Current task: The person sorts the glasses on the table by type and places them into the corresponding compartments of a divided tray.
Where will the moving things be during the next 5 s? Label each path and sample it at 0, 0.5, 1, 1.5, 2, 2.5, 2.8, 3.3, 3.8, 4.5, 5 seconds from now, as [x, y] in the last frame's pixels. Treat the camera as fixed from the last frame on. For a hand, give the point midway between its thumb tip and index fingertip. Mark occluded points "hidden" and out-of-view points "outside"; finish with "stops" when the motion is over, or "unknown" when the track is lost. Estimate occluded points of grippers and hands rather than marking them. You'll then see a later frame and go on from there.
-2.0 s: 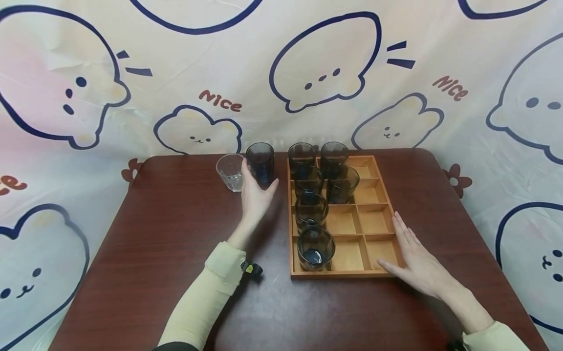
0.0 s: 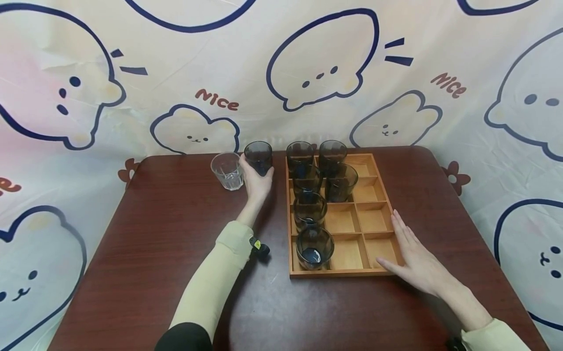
dark smoky glass: [259, 160] [259, 160] [266, 164] [268, 169] [272, 161] [289, 157] [310, 163] [338, 176] [346, 189] [348, 205] [349, 206]
left hand: [253, 159] [254, 158] [262, 164] [264, 169] [268, 162] [285, 158] [308, 165] [336, 176] [339, 189] [340, 203] [341, 204]

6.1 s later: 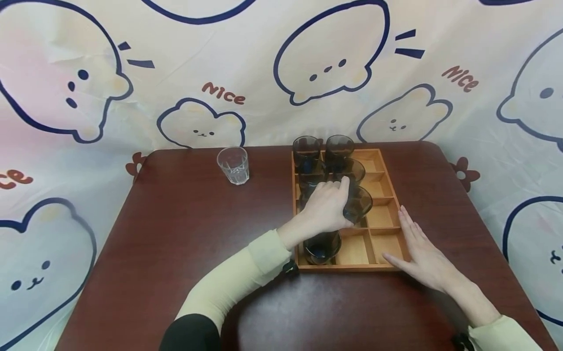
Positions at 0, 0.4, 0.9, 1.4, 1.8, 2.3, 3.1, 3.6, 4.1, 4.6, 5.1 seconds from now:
clear faceted glass: [234, 166] [234, 166] [234, 166] [234, 166] [234, 166] [234, 166] [234, 164] [235, 165] [235, 164] [244, 164] [260, 158]
left hand: [345, 203] [343, 209] [344, 202] [317, 177] [283, 160] [237, 150] [225, 156] [229, 159] [228, 159] [237, 157] [253, 148]

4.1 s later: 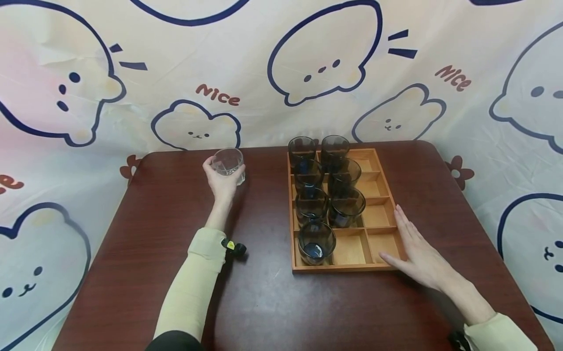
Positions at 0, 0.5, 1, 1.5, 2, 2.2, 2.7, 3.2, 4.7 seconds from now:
clear faceted glass: [230, 166] [239, 166] [255, 159] [265, 152] [293, 146] [312, 145] [354, 146] [366, 141] [368, 148]
left hand: [223, 161] [232, 158] [248, 149] [260, 144] [287, 135] [307, 134] [349, 131] [355, 126] [364, 144]

